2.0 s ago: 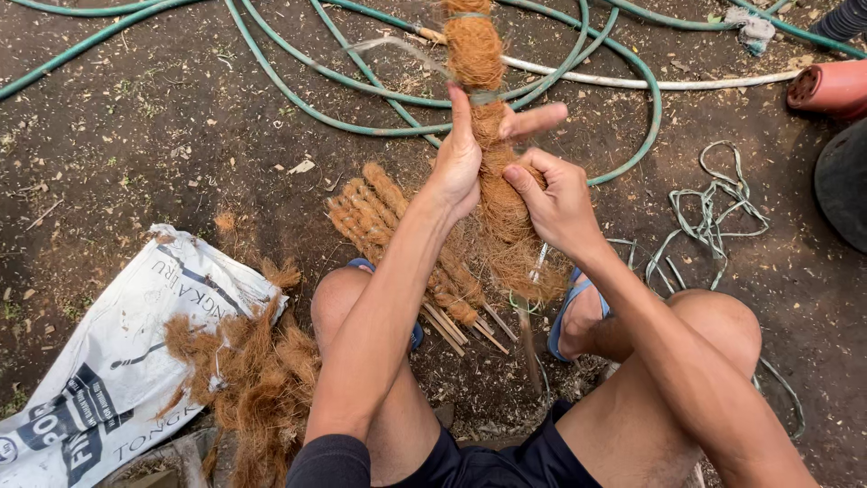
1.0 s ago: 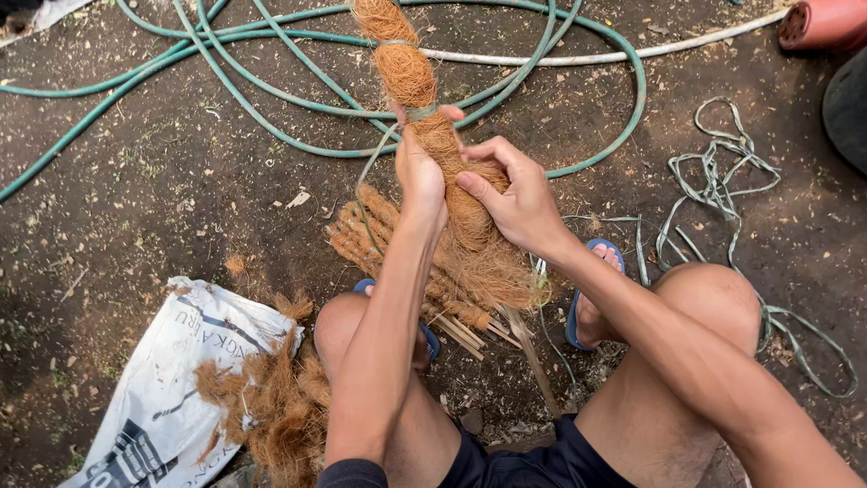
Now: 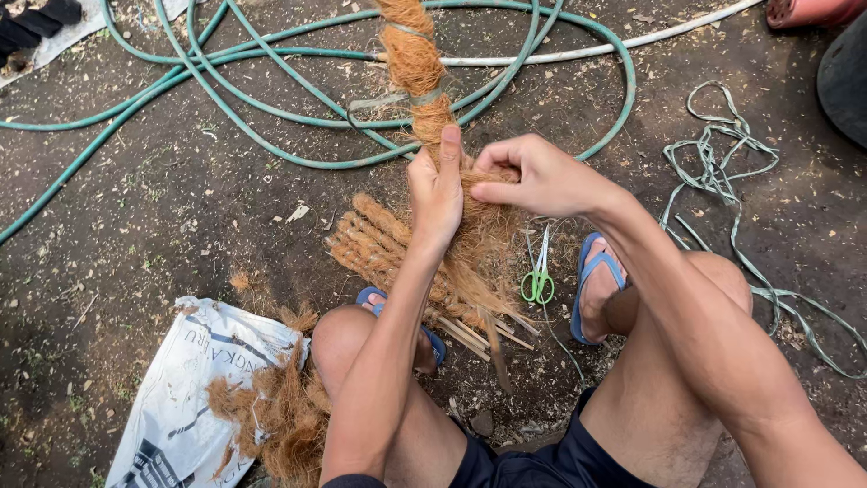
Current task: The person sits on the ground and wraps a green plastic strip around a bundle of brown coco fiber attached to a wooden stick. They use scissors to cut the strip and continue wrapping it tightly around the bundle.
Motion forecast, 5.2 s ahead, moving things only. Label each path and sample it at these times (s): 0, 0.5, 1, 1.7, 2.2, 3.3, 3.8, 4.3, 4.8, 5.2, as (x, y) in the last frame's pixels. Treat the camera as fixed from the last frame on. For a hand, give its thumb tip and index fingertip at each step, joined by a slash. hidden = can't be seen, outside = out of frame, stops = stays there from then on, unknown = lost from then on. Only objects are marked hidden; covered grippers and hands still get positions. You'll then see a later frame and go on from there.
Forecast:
coco fiber wrapped wooden stick: (440, 146) (438, 145) (426, 147) (437, 149) (423, 152) (422, 157) (424, 158) (424, 159) (427, 153) (427, 151)
green plastic strip: (373, 103) (356, 107) (358, 102) (373, 109) hidden (443, 80) (450, 91) (458, 88) (479, 104) (459, 133)
left hand: (446, 134)/(460, 164) (445, 123)/(456, 138) (419, 123)/(441, 149) (438, 132)/(461, 160) (380, 134)/(436, 161) (370, 129)/(436, 169) (408, 128)/(440, 160) (382, 128)/(433, 168) (373, 136)/(435, 176) (441, 137)/(453, 144)
right hand: (476, 195)/(478, 189) (496, 191)/(478, 181) (502, 200)/(491, 174) (467, 181)/(481, 175) (455, 177)/(456, 164) (460, 188)/(461, 186) (452, 201)/(453, 193) (456, 208)/(457, 192) (460, 215)/(460, 197) (458, 200)/(473, 176)

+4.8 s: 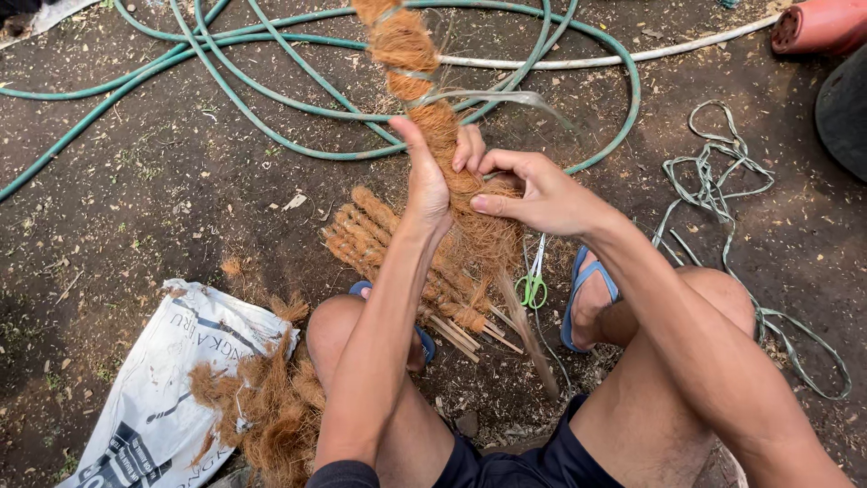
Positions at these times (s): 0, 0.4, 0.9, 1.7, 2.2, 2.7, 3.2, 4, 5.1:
coco fiber wrapped wooden stick: (444, 142) (444, 141) (396, 135) (477, 138) (501, 152) (623, 198) (609, 184) (460, 140) (436, 132)
green plastic strip: (501, 96) (477, 126) (424, 154) (505, 128) (529, 145) (543, 216) (534, 192) (523, 131) (507, 150)
left hand: (391, 121)/(450, 167) (459, 128)/(468, 136) (389, 109)/(414, 134) (500, 136)/(487, 121) (495, 167)/(511, 192) (566, 203)/(587, 252) (552, 198)/(567, 224) (462, 125)/(474, 163) (429, 116)/(451, 144)
right hand: (473, 208)/(474, 190) (472, 193)/(489, 169) (470, 225)/(481, 197) (530, 142)/(518, 137) (544, 148)/(537, 158) (523, 213)/(518, 212) (517, 173)/(512, 170) (632, 93)/(627, 131) (716, 147)/(668, 203)

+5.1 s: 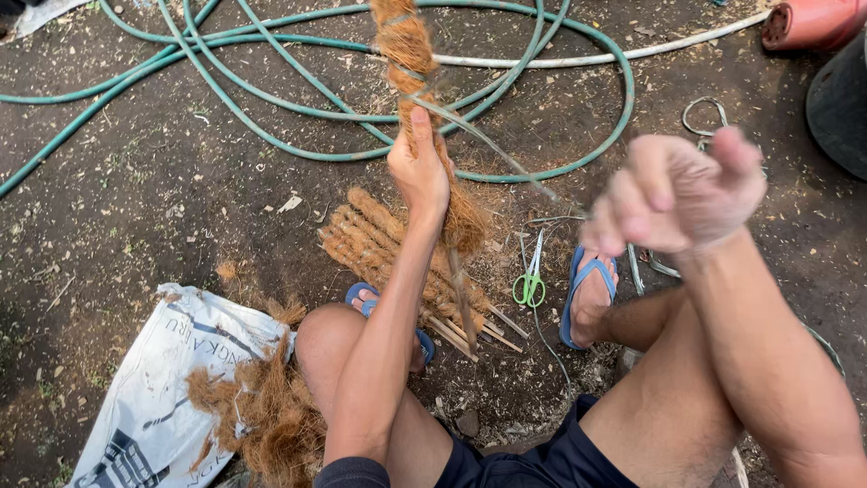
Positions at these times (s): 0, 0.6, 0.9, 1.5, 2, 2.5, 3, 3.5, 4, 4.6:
coco fiber wrapped wooden stick: (423, 129) (436, 135) (426, 122) (429, 110) (438, 103) (458, 112) (498, 124) (516, 124) (521, 127) (524, 127)
green-handled scissors: (530, 279) (530, 279) (524, 250) (517, 236) (528, 125) (560, 188) (598, 220) (581, 207) (570, 202) (576, 199)
green plastic strip: (494, 146) (494, 133) (494, 142) (502, 141) (524, 144) (528, 154) (552, 211) (587, 221) stops
left hand: (416, 112)/(438, 141) (420, 117)/(449, 146) (426, 123)/(452, 144) (430, 111)/(458, 127) (434, 99)/(467, 113) (449, 107)/(480, 129) (484, 120)/(507, 160) (509, 134)/(530, 160) (517, 138)/(528, 173) (522, 140)/(527, 176)
right hand: (700, 139)/(654, 195) (543, 259)/(549, 261) (532, 283)/(553, 280) (542, 261)/(542, 263) (614, 157)/(613, 146) (686, 221)/(656, 171) (772, 226)/(646, 219) (754, 215)/(636, 216) (721, 213)/(635, 218) (739, 205)/(631, 205)

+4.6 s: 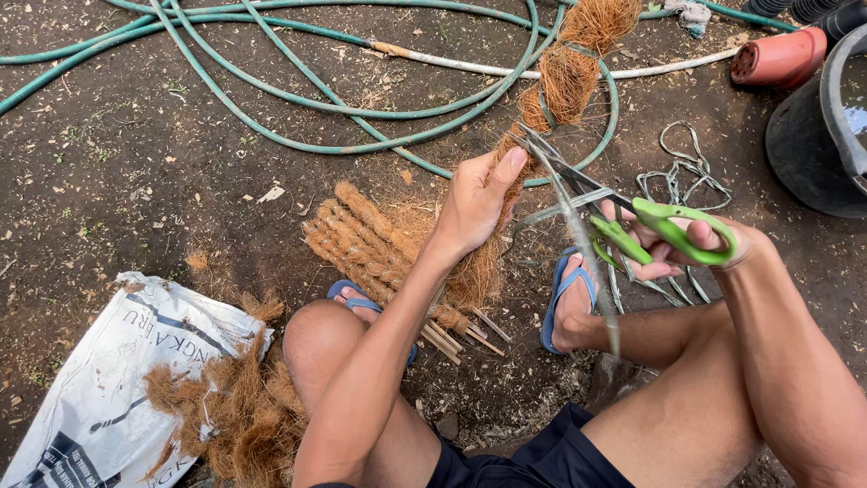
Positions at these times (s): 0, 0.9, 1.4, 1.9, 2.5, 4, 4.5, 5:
coco fiber wrapped wooden stick: (519, 142) (516, 141) (517, 141) (517, 142) (519, 144) (523, 150) (504, 152) (513, 154)
green-handled scissors: (625, 213) (625, 216) (624, 220) (622, 221) (616, 221) (616, 222) (618, 227) (615, 230)
green plastic strip: (577, 237) (593, 257) (556, 235) (538, 232) (563, 247) (547, 264) (514, 230) (511, 231)
left hand: (519, 154)/(515, 190) (515, 153)/(516, 188) (511, 154)/(520, 189) (507, 155)/(527, 185) (509, 156)/(519, 195) (510, 166)/(525, 194) (493, 165)/(517, 200) (498, 166)/(513, 205)
right hand: (709, 232)/(605, 226) (713, 237)/(612, 244) (701, 236)/(608, 237) (705, 245)/(608, 217) (685, 248)/(605, 209) (688, 248)/(594, 231) (694, 254)/(597, 239) (679, 260)/(610, 217)

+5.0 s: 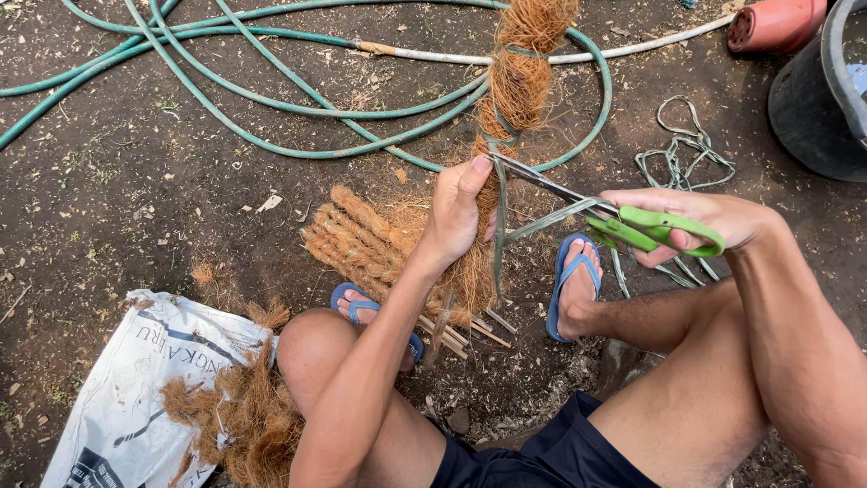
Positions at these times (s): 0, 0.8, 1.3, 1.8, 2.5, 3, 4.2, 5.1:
coco fiber wrapped wooden stick: (496, 146) (498, 149) (497, 148) (500, 149) (402, 116) (306, 104) (320, 158) (357, 86)
green-handled scissors: (610, 214) (607, 216) (608, 212) (606, 215) (647, 201) (576, 220) (534, 253) (534, 253)
green plastic strip: (500, 224) (494, 230) (506, 232) (504, 232) (500, 196) hidden (508, 162) (508, 162)
green plastic strip: hidden hidden hidden hidden hidden hidden (521, 276) outside
left hand: (481, 160)/(501, 197) (484, 162)/(503, 198) (484, 160)/(502, 201) (487, 162)/(502, 205) (388, 107)/(423, 134) (272, 93)/(327, 113) (233, 123)/(305, 142) (330, 79)/(395, 110)
right hand: (676, 241)/(606, 200) (670, 242)/(601, 205) (672, 237)/(607, 197) (667, 246)/(599, 230) (699, 231)/(640, 225) (572, 228)/(598, 215) (570, 289)/(567, 281) outside

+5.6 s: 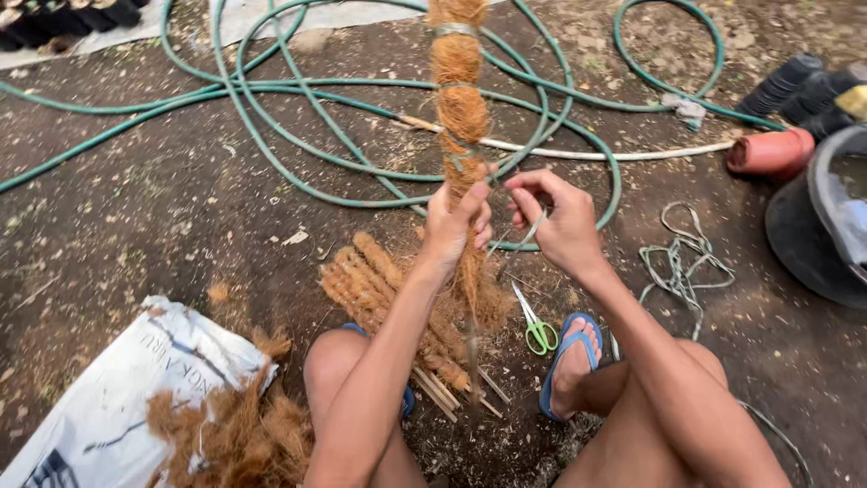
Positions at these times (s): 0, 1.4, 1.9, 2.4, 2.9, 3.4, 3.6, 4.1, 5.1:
coco fiber wrapped wooden stick: (465, 174) (503, 190) (515, 195) (515, 193) (515, 189) (522, 195) (524, 195) (525, 194) (518, 198)
green plastic strip: (531, 228) (576, 192) (548, 208) (548, 205) (552, 192) (555, 196) (556, 199) (549, 200) (547, 202)
left hand: (481, 178)/(498, 175) (530, 201)/(520, 215) (534, 208)/(519, 203) (531, 209)/(521, 197) (532, 208)/(518, 199) (540, 214)/(526, 203) (542, 212)/(530, 201) (538, 213)/(516, 212) (535, 211)/(515, 214)
right hand: (517, 192)/(511, 187) (578, 161)/(570, 164) (534, 191)/(539, 197) (536, 195)/(541, 197) (542, 190)/(548, 184) (544, 188)/(550, 178) (544, 185)/(553, 178) (548, 187)/(552, 175) (546, 195)/(548, 176)

